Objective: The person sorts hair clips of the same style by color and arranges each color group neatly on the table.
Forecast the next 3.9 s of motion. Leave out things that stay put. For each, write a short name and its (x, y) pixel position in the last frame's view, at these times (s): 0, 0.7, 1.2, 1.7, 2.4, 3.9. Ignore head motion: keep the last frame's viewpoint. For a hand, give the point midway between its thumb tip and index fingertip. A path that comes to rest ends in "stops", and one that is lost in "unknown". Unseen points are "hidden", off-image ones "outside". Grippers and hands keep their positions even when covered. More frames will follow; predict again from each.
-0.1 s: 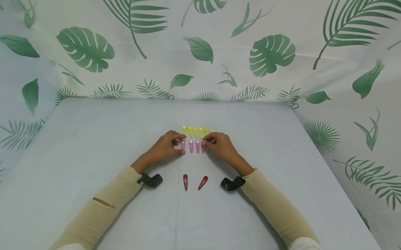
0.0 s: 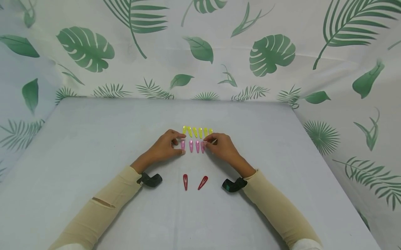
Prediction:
red hair clip: (185, 182) (185, 182) (185, 182) (185, 182) (185, 180) (182, 170)
red hair clip: (203, 183) (203, 183) (203, 183) (203, 182) (201, 181) (198, 170)
left hand: (192, 144) (191, 156) (189, 172) (196, 179) (195, 179) (193, 165)
right hand: (211, 143) (214, 158) (215, 171) (209, 173) (207, 180) (204, 171)

